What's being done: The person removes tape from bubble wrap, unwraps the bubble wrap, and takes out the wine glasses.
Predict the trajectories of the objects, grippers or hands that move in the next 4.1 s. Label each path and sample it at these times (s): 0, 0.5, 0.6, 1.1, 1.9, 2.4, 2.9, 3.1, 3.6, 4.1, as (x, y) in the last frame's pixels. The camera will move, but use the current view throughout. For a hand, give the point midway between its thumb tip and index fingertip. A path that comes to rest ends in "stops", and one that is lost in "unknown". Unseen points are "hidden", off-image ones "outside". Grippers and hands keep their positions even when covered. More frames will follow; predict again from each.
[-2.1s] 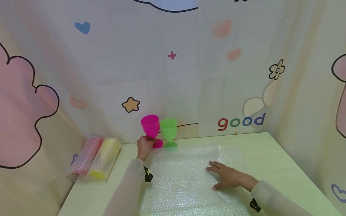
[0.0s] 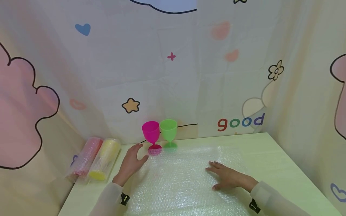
yellow plastic goblet: (105, 158) (105, 158) (105, 158) (105, 158) (109, 155) (110, 155) (111, 154) (113, 151) (121, 145) (137, 145)
clear bubble wrap sheet: (105, 160) (105, 160) (105, 160) (105, 160) (109, 158) (109, 159) (110, 157) (112, 155) (119, 150) (135, 149)
left hand: (149, 147) (135, 151) (132, 151) (118, 151) (116, 156) (114, 155) (114, 153) (115, 151) (123, 149) (138, 149)

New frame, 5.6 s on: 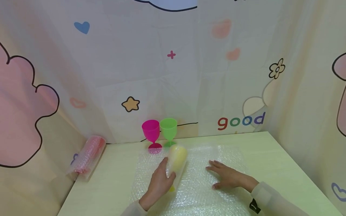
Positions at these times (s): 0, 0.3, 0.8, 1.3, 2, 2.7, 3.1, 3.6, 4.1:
yellow plastic goblet: (176, 165) (177, 168) (184, 170) (186, 171) stops
clear bubble wrap sheet: (175, 168) (177, 171) (184, 173) (186, 174) stops
left hand: (172, 161) (176, 163) (182, 167) (183, 167) (186, 166) (186, 167) (186, 166) (187, 160) (187, 161)

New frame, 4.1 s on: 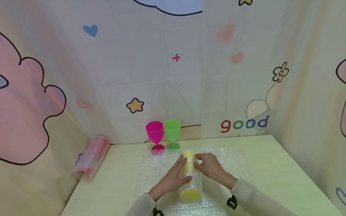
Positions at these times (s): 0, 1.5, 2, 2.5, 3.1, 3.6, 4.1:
clear bubble wrap sheet: (191, 176) (193, 177) (196, 176) (196, 176) (200, 175) stops
left hand: (190, 163) (192, 156) (191, 157) (190, 157) (198, 158) unknown
right hand: (195, 156) (194, 147) (199, 148) (203, 148) (196, 148) (202, 147) (201, 142)

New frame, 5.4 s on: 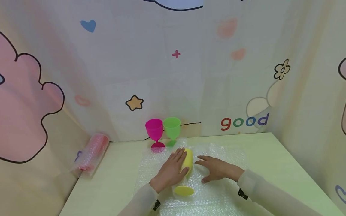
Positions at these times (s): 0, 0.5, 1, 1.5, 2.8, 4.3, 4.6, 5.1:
left hand: (188, 156) (180, 156) (172, 160) (168, 162) (168, 172) (180, 173) (183, 178) (186, 182)

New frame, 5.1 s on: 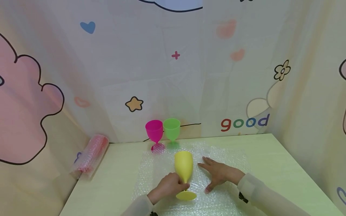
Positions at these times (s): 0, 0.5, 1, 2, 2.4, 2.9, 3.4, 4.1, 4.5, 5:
yellow plastic goblet: (184, 172) (183, 171) (184, 165) (168, 151) (158, 147) (143, 143) (131, 141) (133, 139) (132, 139) (131, 141)
clear bubble wrap sheet: (192, 175) (192, 175) (192, 175) (198, 178) (200, 179) (204, 181) stops
left hand: (186, 184) (186, 183) (187, 179) (174, 164) (166, 160) (153, 155) (143, 151) (144, 146) (143, 146) (142, 148)

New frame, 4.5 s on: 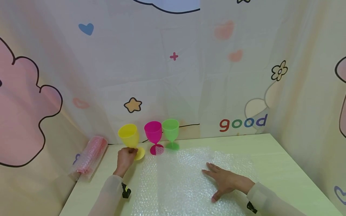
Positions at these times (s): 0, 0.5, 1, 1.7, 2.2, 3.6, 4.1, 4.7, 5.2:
bubble-wrapped pink goblet: (91, 157) (91, 157) (91, 157) (91, 157) (91, 157) (93, 151) (94, 151) (97, 145) (99, 138)
left hand: (142, 147) (141, 149) (142, 149) (135, 155) (118, 152) (101, 157) (100, 155) (102, 151) (104, 146)

